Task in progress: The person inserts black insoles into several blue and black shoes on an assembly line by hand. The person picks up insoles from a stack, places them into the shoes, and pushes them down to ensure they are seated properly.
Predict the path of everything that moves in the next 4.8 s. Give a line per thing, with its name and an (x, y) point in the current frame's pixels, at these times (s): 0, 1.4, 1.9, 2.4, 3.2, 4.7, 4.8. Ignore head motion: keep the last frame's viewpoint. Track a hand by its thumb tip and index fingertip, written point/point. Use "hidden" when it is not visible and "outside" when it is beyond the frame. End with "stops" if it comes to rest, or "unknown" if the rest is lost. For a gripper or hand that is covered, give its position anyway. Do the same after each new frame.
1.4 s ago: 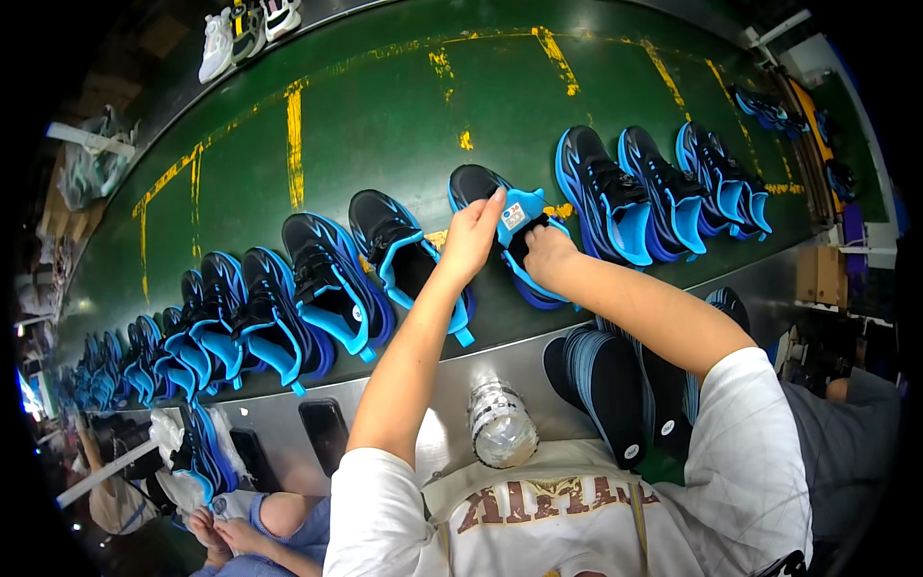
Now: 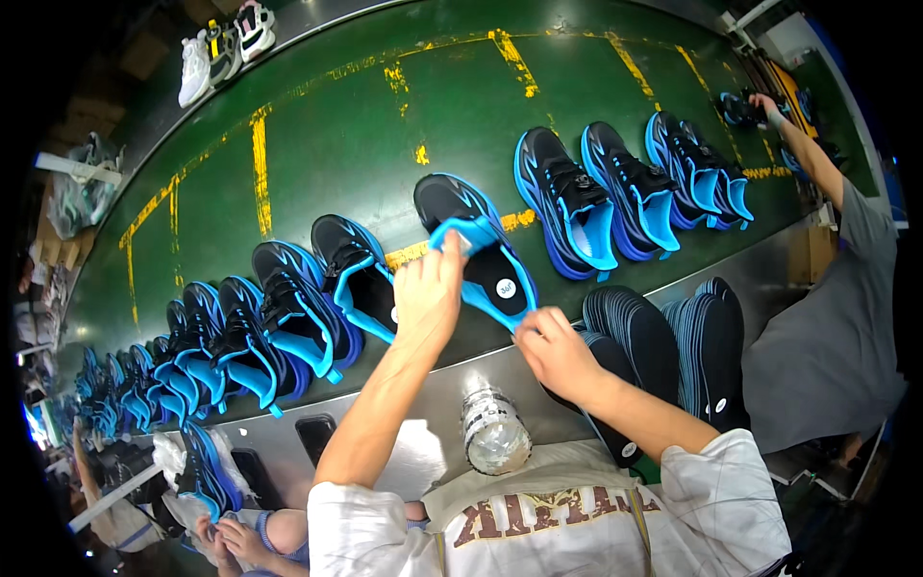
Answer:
black and blue sneaker: (562, 202) (562, 202) (561, 206) (554, 213) (556, 215) (560, 221) (566, 206)
black insole with blue underside: hidden (650, 388) (621, 236) (638, 253) (578, 223) (590, 238) (590, 238)
left hand: (461, 263)/(452, 237) (538, 222)/(521, 226) (576, 167)/(549, 174) (566, 172)/(532, 161) (573, 177)/(554, 191) (570, 262)/(573, 251) (564, 248)/(565, 242)
right hand: (525, 346)/(520, 335) (630, 434)/(657, 386) (632, 263)/(637, 263) (643, 296)/(646, 290) (590, 259)/(593, 253) (611, 329)/(609, 302) (629, 328)/(632, 295)

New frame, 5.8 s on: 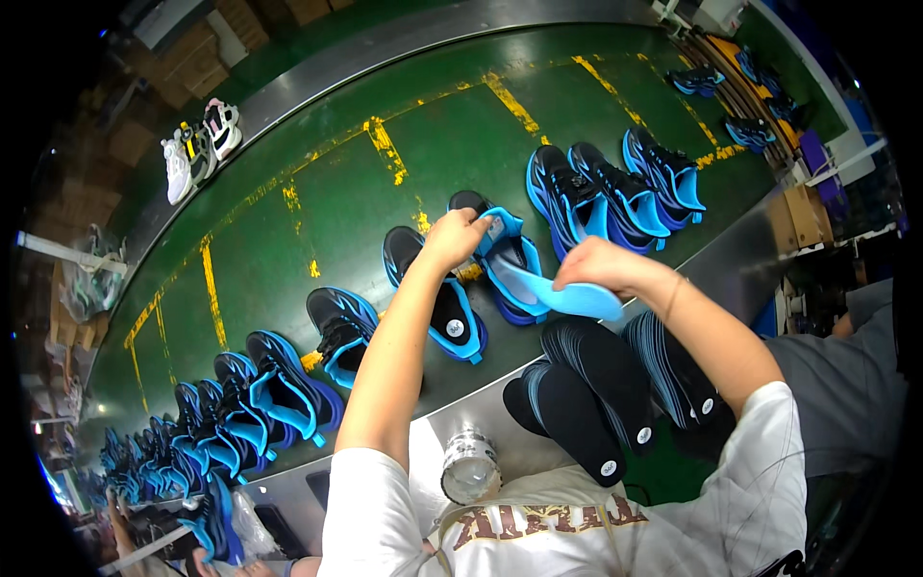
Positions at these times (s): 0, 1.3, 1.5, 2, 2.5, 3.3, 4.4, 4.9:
black and blue sneaker: (567, 199) (567, 199) (567, 199) (567, 199) (567, 199) (567, 199) (569, 224) (572, 225)
black insole with blue underside: (560, 293) (508, 265) (513, 264) (521, 266) (530, 277) stops
black insole with blue underside: hidden hidden hidden hidden (614, 408) (634, 388) (590, 228) (583, 227)
left hand: (489, 220)/(472, 230) (486, 228)/(471, 245) (485, 228)/(468, 219) (503, 248)/(485, 235) (480, 262)/(474, 260) (528, 194)/(513, 209) (575, 189)/(555, 201) (576, 190)/(563, 206)
right hand: (555, 286)/(557, 288) (522, 296)/(519, 290) (525, 292)/(523, 289) (536, 314)/(546, 305) (545, 331)/(546, 314) (635, 440)/(652, 409) (600, 259)/(604, 241) (589, 247)/(587, 246)

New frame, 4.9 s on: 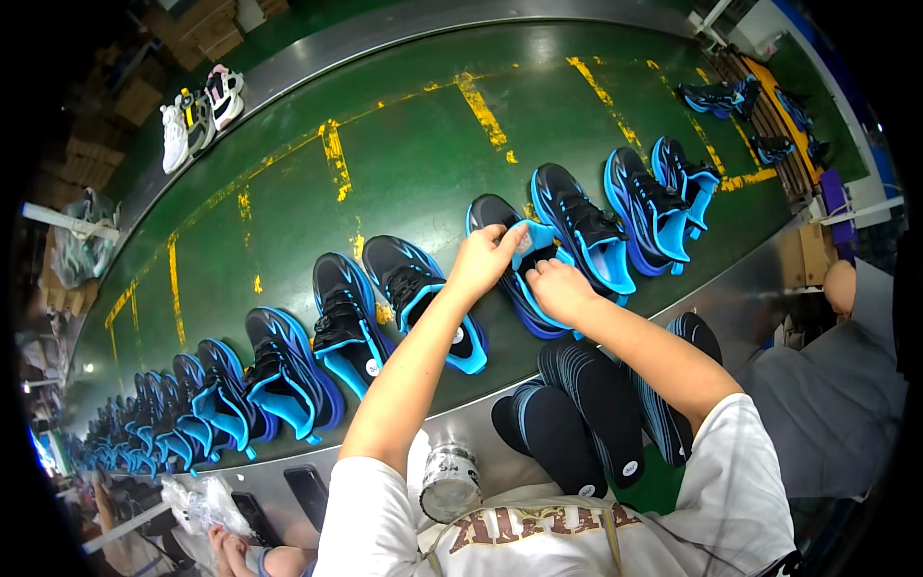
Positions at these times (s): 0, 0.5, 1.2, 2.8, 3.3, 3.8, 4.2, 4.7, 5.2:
black and blue sneaker: (519, 264) (519, 264) (508, 255) (493, 251) stops
black insole with blue underside: (535, 265) (531, 270) (520, 302) (511, 274) hidden hidden hidden hidden hidden
black insole with blue underside: hidden hidden hidden (643, 374) (701, 344) (626, 276) (594, 251) (578, 244) (573, 245)
left hand: (523, 228)/(511, 242) (524, 227)/(513, 242) (519, 232)/(498, 227) (459, 222)/(462, 223) (589, 240)/(563, 220) (584, 191)/(562, 212) (586, 200)/(568, 213) (587, 200)/(572, 225) (580, 201)/(565, 211)
right hand: (538, 290)/(539, 286) (553, 305)/(548, 293) (486, 261)/(481, 255) (634, 406)/(645, 364) (712, 391)/(719, 362) (625, 269)/(632, 272) (604, 282)/(610, 266) (589, 263)/(589, 261) (587, 274)/(585, 273)

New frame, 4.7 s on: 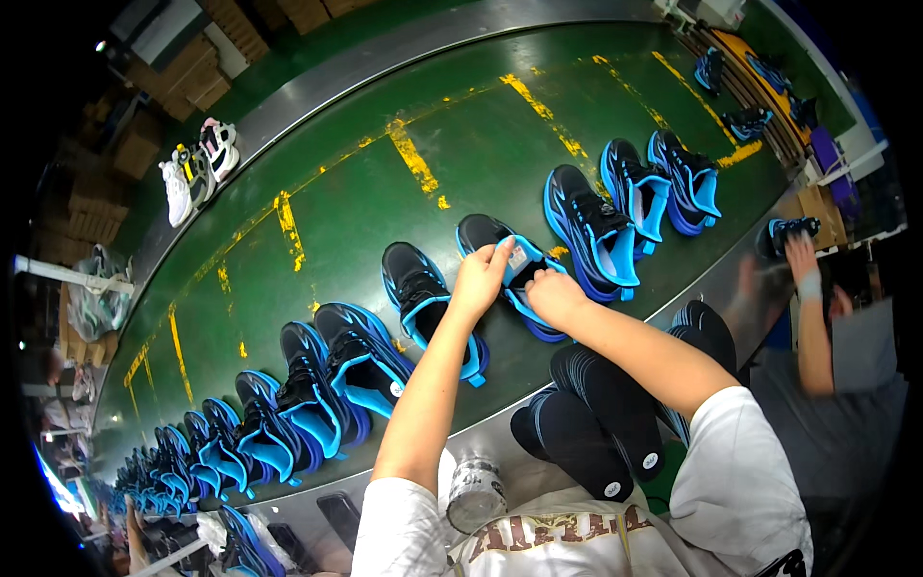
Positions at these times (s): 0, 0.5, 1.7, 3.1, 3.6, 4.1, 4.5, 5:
black and blue sneaker: (588, 231) (588, 231) (588, 231) (571, 251) stops
black insole with blue underside: (525, 278) (524, 278) (542, 291) stops
black insole with blue underside: hidden hidden hidden (627, 264) (583, 251) stops
left hand: (512, 239)/(506, 265) (506, 241)/(497, 251) (508, 270)/(502, 273) (571, 210)/(543, 231) (580, 222)/(552, 228) (576, 209)/(554, 231) (580, 212)/(555, 232) (580, 222)/(561, 197)
right hand: (537, 297)/(538, 294) (539, 307)/(540, 305) (581, 323)/(580, 302) (655, 290)/(658, 289) (595, 276)/(595, 264) (594, 274)/(591, 272) (592, 281)/(584, 275) (600, 298)/(606, 290)

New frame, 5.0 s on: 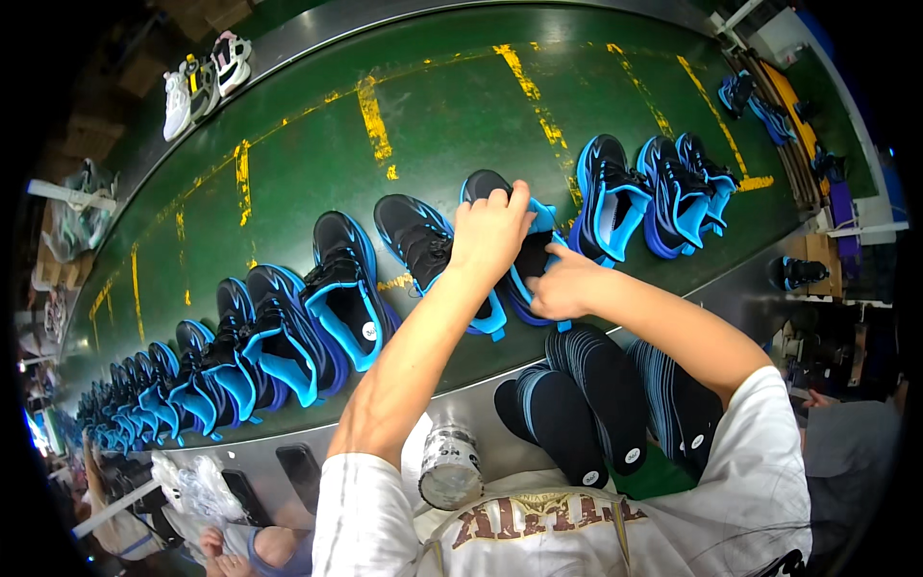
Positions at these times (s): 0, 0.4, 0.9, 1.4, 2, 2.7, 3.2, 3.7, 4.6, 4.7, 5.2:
black and blue sneaker: (609, 198) (609, 198) (609, 198) (614, 206) (591, 223) (586, 226) (576, 225) (575, 225) (594, 219) (585, 220) (579, 215)
black insole with blue underside: hidden hidden (610, 364) (629, 387) (689, 280) (600, 228) (587, 225) (585, 229) (595, 230) (597, 230) (604, 231)
left hand: (534, 221)/(517, 190) (525, 231)/(511, 217) (500, 175)/(495, 166) (628, 199)/(632, 168) (600, 179)/(570, 178) (595, 187)/(570, 188) (594, 187)/(571, 191) (595, 191)/(574, 189) (610, 200)/(594, 188) (612, 207)/(597, 192) (586, 180)/(564, 172)
right hand: (540, 307)/(552, 298) (552, 316)/(560, 309) (600, 391)/(615, 346) (641, 451)/(660, 423) (700, 279)/(692, 284) (618, 267)/(616, 257) (594, 246)/(598, 244) (597, 258)/(594, 254) unknown

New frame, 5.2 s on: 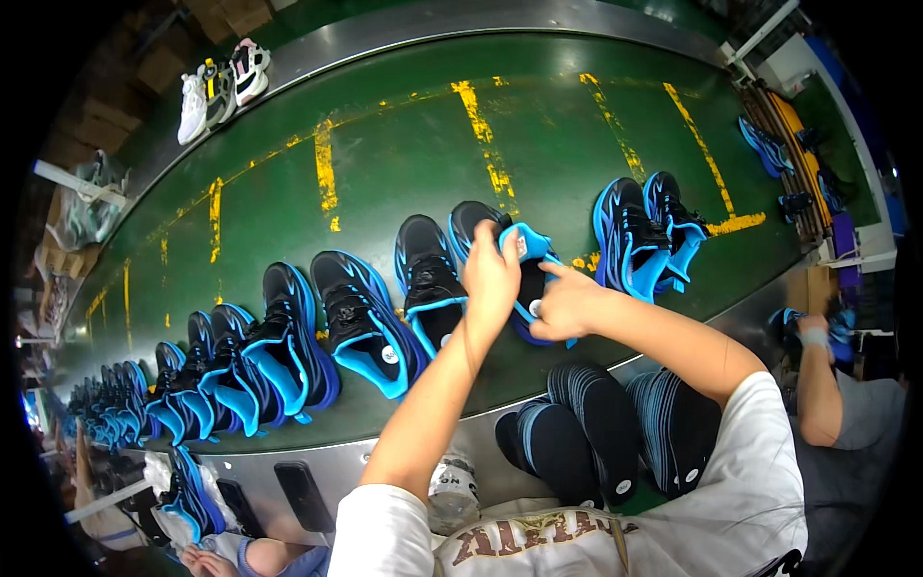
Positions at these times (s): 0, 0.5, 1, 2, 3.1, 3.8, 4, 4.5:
black and blue sneaker: (629, 238) (629, 238) (629, 238) (631, 249) (592, 263) stops
black insole with blue underside: (531, 291) (561, 296) (561, 296) (561, 296) (561, 296) (561, 296) (561, 296) hidden
black insole with blue underside: hidden hidden (584, 455) (619, 443) (610, 275) (595, 270) (594, 267) (603, 284)
left hand: (516, 235)/(495, 226) (519, 277)/(514, 265) (506, 267)/(506, 261) (647, 251)/(637, 226) (608, 226)/(580, 238) (611, 227)/(582, 241) (608, 226)/(581, 222) (606, 249)/(597, 231)
right hand: (538, 329)/(549, 314) (565, 355)/(566, 336) (563, 350)/(562, 331) (633, 487)/(641, 453) (613, 316)/(621, 298) (601, 296)/(597, 287) (609, 305)/(601, 294) (602, 327)/(611, 323)

